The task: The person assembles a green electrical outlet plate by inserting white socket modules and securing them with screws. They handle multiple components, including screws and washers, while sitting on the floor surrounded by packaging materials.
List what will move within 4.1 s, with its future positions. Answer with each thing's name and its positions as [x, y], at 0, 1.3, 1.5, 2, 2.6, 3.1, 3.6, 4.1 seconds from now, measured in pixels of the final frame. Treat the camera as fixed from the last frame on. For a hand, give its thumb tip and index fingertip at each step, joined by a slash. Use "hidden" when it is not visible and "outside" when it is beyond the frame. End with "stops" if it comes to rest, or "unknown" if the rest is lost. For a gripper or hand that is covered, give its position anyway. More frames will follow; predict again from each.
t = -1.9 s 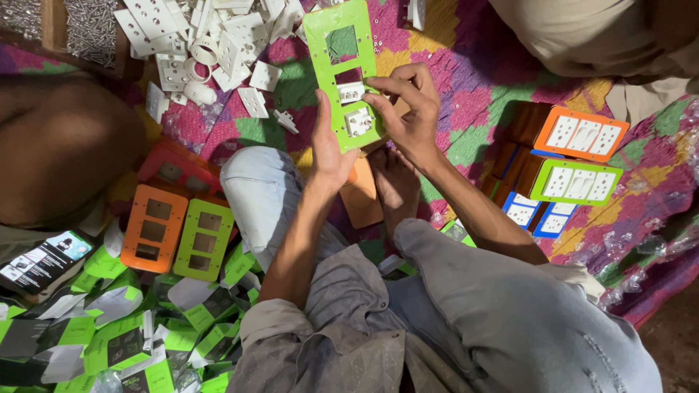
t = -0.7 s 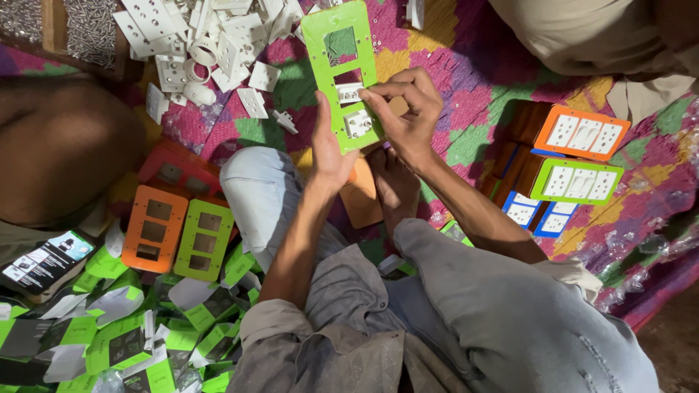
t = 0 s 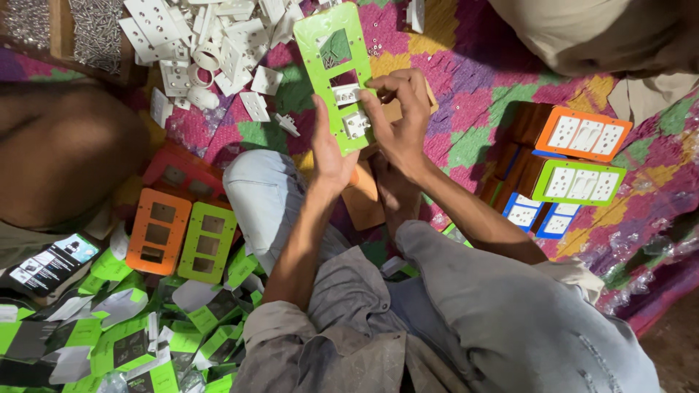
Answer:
green outlet plate with two white modules: [341, 77] [340, 78] [339, 78] [342, 78] [297, 67] [302, 69] [320, 73] [342, 77]
left hand: [312, 103]/[343, 84] [312, 104]/[345, 87] [312, 104]/[342, 86] [318, 103]/[346, 88] [276, 96]/[301, 68] [279, 95]/[309, 71] [294, 95]/[335, 78] [315, 97]/[355, 77]
right hand: [363, 92]/[374, 85] [364, 92]/[375, 90] [366, 95]/[372, 89] [367, 99]/[367, 90] [413, 153]/[412, 145] [454, 116]/[459, 107] [448, 114]/[457, 108] [445, 101]/[443, 95]

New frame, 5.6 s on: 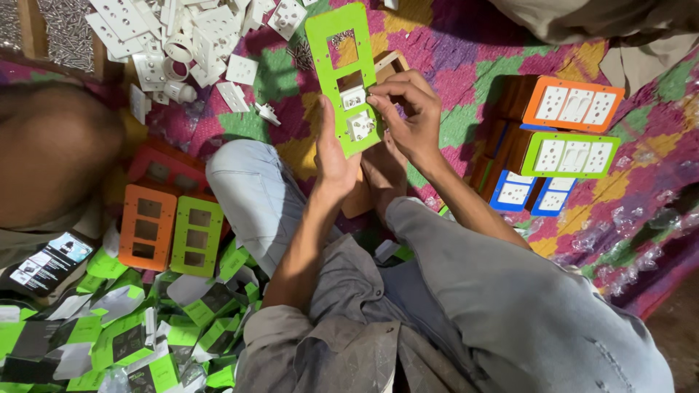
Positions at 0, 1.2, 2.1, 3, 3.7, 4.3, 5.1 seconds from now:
green outlet plate with two white modules: [346, 80] [349, 83] [329, 80] [325, 81] [331, 82] [359, 81] [359, 82]
left hand: [319, 105]/[347, 87] [317, 109]/[345, 89] [299, 103]/[330, 84] [292, 104]/[328, 83] [302, 115]/[328, 86] [347, 133]/[344, 96] [348, 134]/[343, 95]
right hand: [373, 99]/[374, 90] [373, 104]/[379, 94] [356, 147]/[363, 93] [352, 141]/[358, 113] [375, 115]/[376, 92] [372, 106]/[377, 97] [370, 108]/[376, 99]

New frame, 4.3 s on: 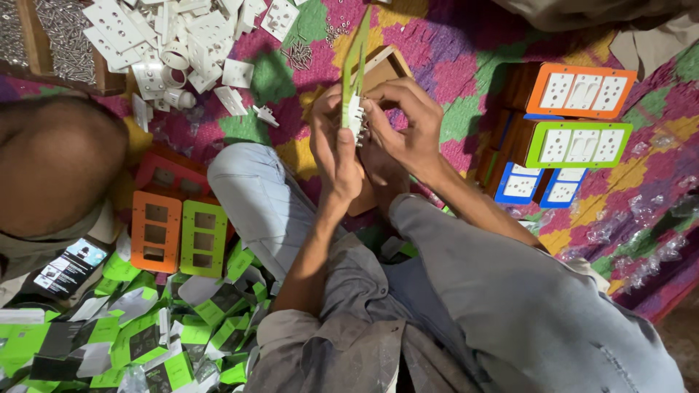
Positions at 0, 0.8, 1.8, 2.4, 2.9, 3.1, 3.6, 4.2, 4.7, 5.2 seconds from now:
green outlet plate with two white modules: [353, 79] [353, 80] [338, 81] [340, 84] [339, 84] stops
left hand: [343, 132]/[339, 94] [343, 133]/[339, 94] [320, 118]/[336, 89] [313, 114]/[335, 89] [310, 115]/[337, 92] [311, 116]/[339, 91] [312, 118]/[340, 90] [306, 123]/[335, 92] stops
right hand: [368, 103]/[373, 94] [366, 105]/[372, 95] [374, 98]/[370, 92] [371, 103]/[368, 93] [370, 103]/[374, 93] [368, 104]/[373, 96] [369, 104]/[376, 97] [366, 120]/[374, 96] [369, 113]/[373, 100] [370, 113]/[376, 100]

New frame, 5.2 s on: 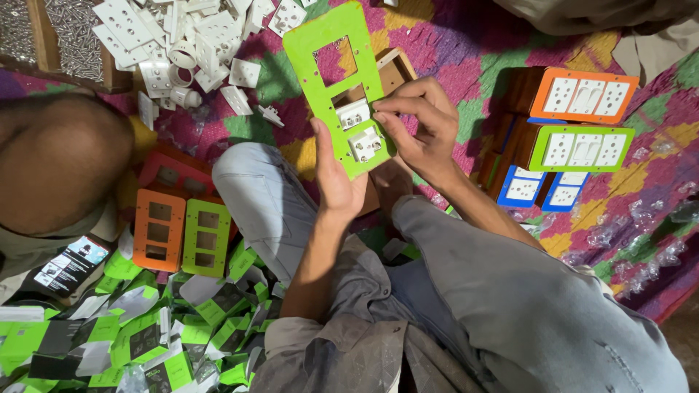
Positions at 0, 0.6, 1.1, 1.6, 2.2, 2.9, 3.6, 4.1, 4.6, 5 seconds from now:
green outlet plate with two white modules: [343, 91] [341, 92] [347, 93] [347, 93] [344, 93] [348, 92] [355, 93] [354, 96] [343, 88] [314, 80]
left hand: [312, 127]/[341, 99] [310, 127]/[340, 96] [316, 129]/[348, 102] [316, 130]/[345, 103] [316, 132]/[339, 101] [329, 133]/[348, 107] [323, 109]/[350, 96] [323, 103]/[352, 98] [314, 104]/[349, 96] [288, 101]/[320, 85]
right hand: [376, 115]/[382, 102] [371, 124]/[373, 104] [373, 118]/[382, 105] [375, 115]/[384, 104] [375, 113]/[382, 104] [375, 111]/[379, 103] [379, 123]/[375, 110] [373, 124]/[369, 111] [392, 111]/[382, 101] [421, 65]/[415, 56]

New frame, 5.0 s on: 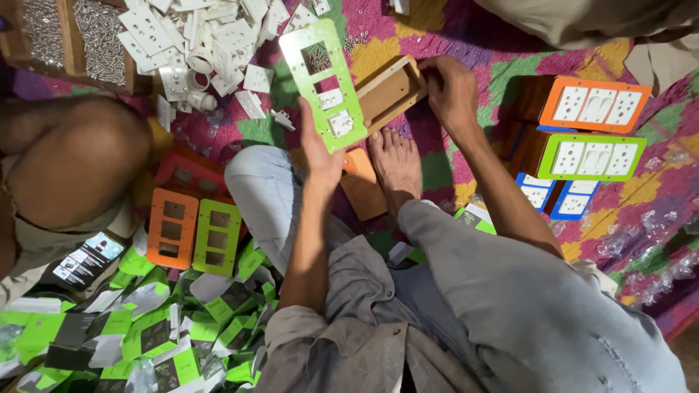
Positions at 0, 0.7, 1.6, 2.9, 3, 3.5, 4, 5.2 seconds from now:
green outlet plate with two white modules: [325, 85] [312, 88] [326, 88] [325, 89] [325, 89] [327, 88] stops
left hand: [300, 106]/[331, 90] [295, 111]/[309, 94] [305, 106]/[331, 96] [302, 109]/[324, 88] [301, 108]/[326, 88] [302, 108]/[326, 86] [310, 108]/[333, 95] [317, 109]/[338, 96]
right hand: [431, 72]/[425, 63] [365, 54]/[368, 44] [358, 98]/[356, 84] [350, 100]/[352, 92] [351, 101]/[351, 91] [352, 100]/[351, 90] [354, 101]/[355, 92] [354, 100]/[358, 92]

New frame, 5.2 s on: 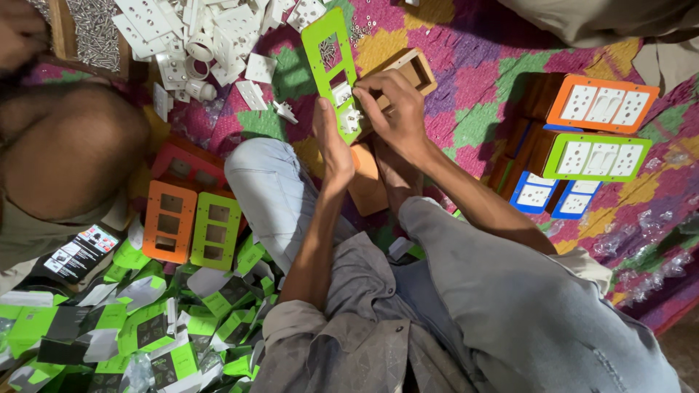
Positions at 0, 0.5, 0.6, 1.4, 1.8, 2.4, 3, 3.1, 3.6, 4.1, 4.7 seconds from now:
green outlet plate with two white modules: [335, 77] [336, 78] [335, 78] [334, 79] [335, 79] [344, 79] [343, 79] [346, 80] [349, 77] [356, 78] [355, 78]
left hand: [320, 102]/[341, 88] [320, 102]/[340, 87] [317, 100]/[336, 85] [316, 101]/[337, 83] [315, 102]/[337, 84] [327, 104]/[347, 90] [328, 103]/[344, 88] [333, 105]/[346, 88] [338, 103]/[348, 89] [342, 100]/[353, 99] [338, 101]/[350, 90]
right hand: [359, 93]/[363, 84] [360, 96]/[362, 86] [360, 95]/[362, 85] [361, 95]/[362, 84] [360, 96]/[364, 86] [361, 90]/[371, 92] [361, 97]/[367, 93] [363, 96]/[371, 97] [363, 90]/[372, 94] [377, 102]/[375, 89] [373, 101]/[371, 91]

